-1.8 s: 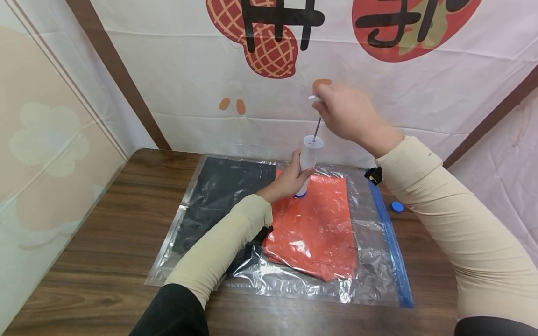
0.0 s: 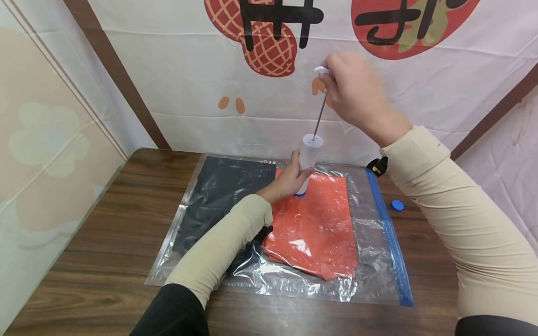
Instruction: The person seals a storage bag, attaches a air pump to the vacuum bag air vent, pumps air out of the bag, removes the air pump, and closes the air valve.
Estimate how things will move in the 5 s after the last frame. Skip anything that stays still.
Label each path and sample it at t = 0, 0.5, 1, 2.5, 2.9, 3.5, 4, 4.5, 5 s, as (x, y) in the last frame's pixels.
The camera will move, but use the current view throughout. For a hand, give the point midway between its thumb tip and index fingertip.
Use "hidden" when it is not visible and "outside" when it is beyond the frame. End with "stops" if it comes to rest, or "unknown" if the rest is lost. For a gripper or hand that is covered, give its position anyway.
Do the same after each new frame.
right hand: (310, 76) (301, 117) (299, 132) (303, 111) (298, 131) (300, 113) (311, 72) (312, 72) (299, 122)

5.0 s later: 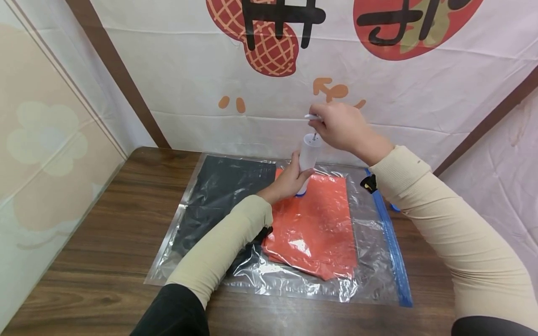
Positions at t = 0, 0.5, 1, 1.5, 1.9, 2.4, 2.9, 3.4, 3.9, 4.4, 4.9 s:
right hand: (301, 122) (298, 130) (305, 91) (314, 60) (304, 99) (299, 131) (300, 124) (306, 85) (306, 88) (298, 129) (298, 132)

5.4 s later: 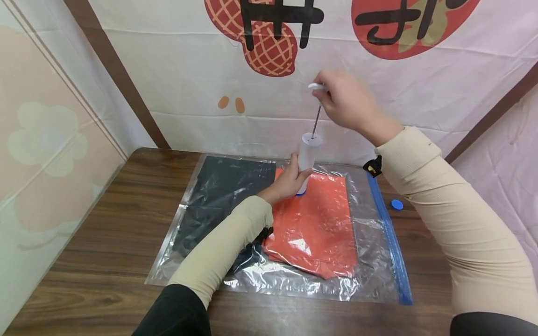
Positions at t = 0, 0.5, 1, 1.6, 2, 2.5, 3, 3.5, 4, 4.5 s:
right hand: (304, 91) (313, 62) (303, 116) (300, 126) (306, 85) (315, 56) (302, 102) (296, 131) (298, 105) (309, 59)

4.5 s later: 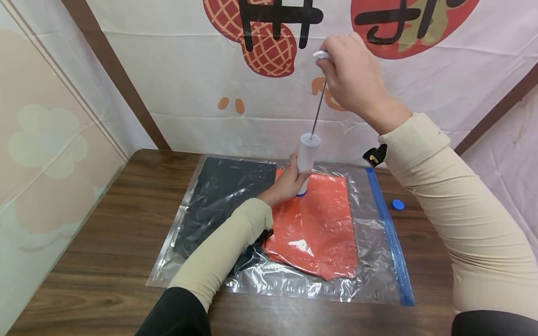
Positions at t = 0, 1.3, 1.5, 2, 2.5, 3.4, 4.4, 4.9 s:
right hand: (308, 60) (294, 125) (296, 106) (304, 61) (301, 97) (296, 119) (308, 68) (297, 122)

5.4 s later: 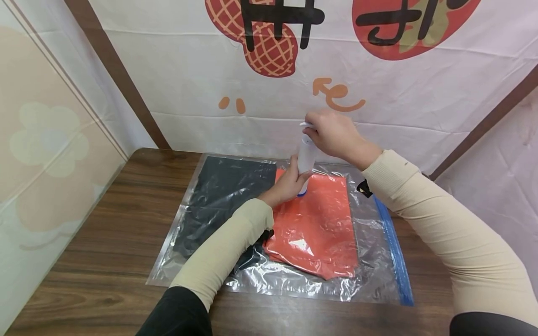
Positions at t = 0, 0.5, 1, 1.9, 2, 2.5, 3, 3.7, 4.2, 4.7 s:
right hand: (296, 131) (306, 76) (313, 56) (299, 131) (298, 131) (303, 102) (311, 64) (300, 125) (300, 124) (310, 65)

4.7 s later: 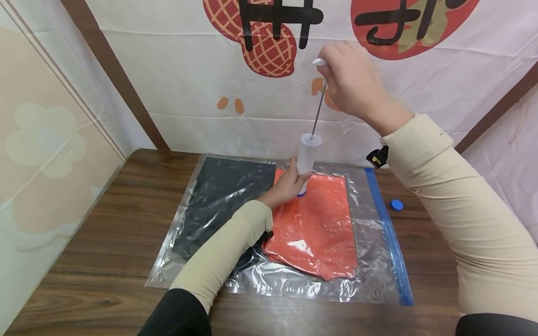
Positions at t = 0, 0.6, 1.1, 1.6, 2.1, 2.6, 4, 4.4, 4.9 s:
right hand: (309, 66) (310, 66) (299, 121) (299, 123) (309, 73) (309, 78) (311, 61) (309, 63) (300, 118)

